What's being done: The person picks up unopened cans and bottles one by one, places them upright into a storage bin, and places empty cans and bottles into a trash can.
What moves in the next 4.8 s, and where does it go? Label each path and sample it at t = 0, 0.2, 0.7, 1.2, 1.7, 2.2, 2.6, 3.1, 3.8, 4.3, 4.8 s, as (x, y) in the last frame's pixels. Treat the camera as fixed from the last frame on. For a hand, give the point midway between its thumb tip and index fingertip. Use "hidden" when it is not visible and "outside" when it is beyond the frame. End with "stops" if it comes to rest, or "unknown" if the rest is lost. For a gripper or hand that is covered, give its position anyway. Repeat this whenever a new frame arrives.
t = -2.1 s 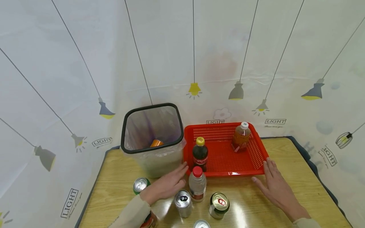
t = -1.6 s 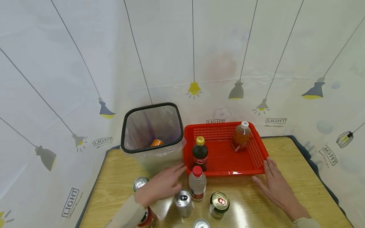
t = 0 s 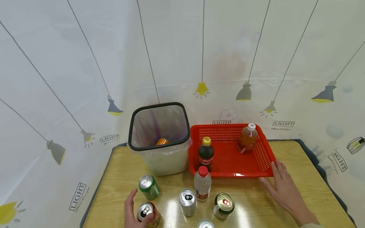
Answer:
red drink can: (149, 215) (149, 214) (148, 212) (135, 187) (143, 140) (157, 123) (158, 130) (158, 130) hidden hidden hidden
left hand: (148, 195) (151, 198) (153, 197) (142, 174) (147, 128) (162, 114) (163, 122) (163, 122) (163, 123) (155, 122) (134, 147)
right hand: (263, 167) (263, 168) (262, 168) (262, 169) (262, 169) (263, 170) (262, 168) (221, 151) unknown

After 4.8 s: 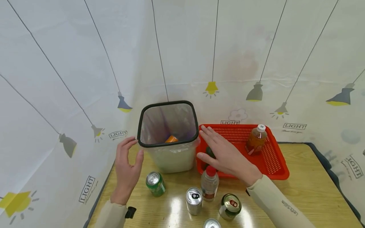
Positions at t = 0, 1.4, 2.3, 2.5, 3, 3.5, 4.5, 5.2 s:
dark green can with gold lid: (230, 207) (230, 207) (230, 206) (231, 207) (244, 204) (272, 183) (269, 155) (260, 150)
left hand: (143, 144) (163, 179) (175, 181) (176, 181) (177, 181) stops
right hand: (199, 142) (237, 192) (222, 198) (223, 199) (236, 194) (264, 175) (264, 146) (256, 143)

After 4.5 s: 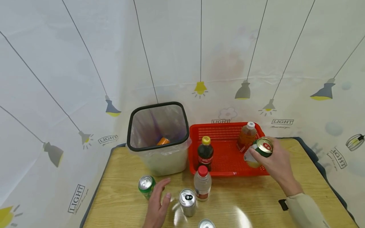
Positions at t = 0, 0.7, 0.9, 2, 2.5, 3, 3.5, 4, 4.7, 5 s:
dark green can with gold lid: (258, 152) (250, 147) (249, 148) (250, 152) stops
left hand: (171, 182) (172, 182) (173, 182) (185, 171) (189, 169) stops
right hand: (254, 143) (246, 141) (245, 143) (246, 142) (255, 153) (222, 172) (206, 171) (198, 173) (198, 175) (201, 177)

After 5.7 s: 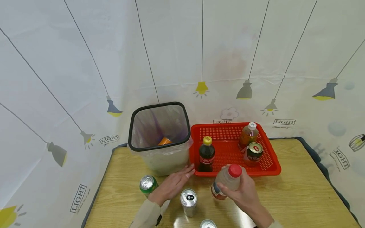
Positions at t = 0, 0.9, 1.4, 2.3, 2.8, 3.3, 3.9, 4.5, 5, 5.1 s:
clear water bottle with red cap: (226, 182) (260, 149) (254, 130) (232, 128) (231, 130) (232, 132) stops
right hand: (221, 173) (259, 138) (252, 119) (229, 117) (228, 120) (228, 122) (231, 113) (235, 114) (235, 138) (234, 145)

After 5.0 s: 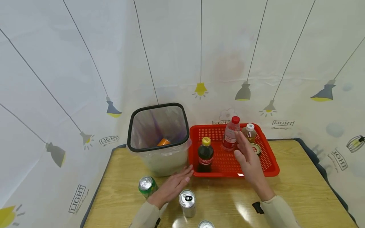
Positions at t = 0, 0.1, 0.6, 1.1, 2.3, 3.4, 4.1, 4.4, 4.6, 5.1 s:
slim green and orange can with silver lid: (206, 225) (206, 225) (206, 225) (206, 225) (208, 225) (229, 209) (240, 177) (241, 161) (240, 154) (238, 146)
right hand: (233, 139) (233, 146) (218, 186) (202, 208) (200, 224) (220, 201) (230, 170) (233, 153) (234, 147) (233, 135)

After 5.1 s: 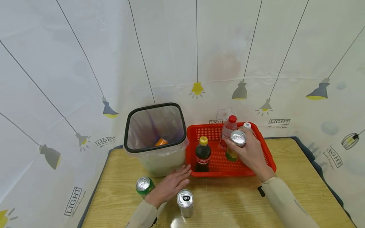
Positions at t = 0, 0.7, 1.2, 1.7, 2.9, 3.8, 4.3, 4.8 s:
slim green and orange can with silver lid: (236, 145) (229, 145) (228, 148) stops
right hand: (230, 135) (224, 136) (224, 139) (225, 141) (226, 140) (233, 149) (222, 165) (205, 181)

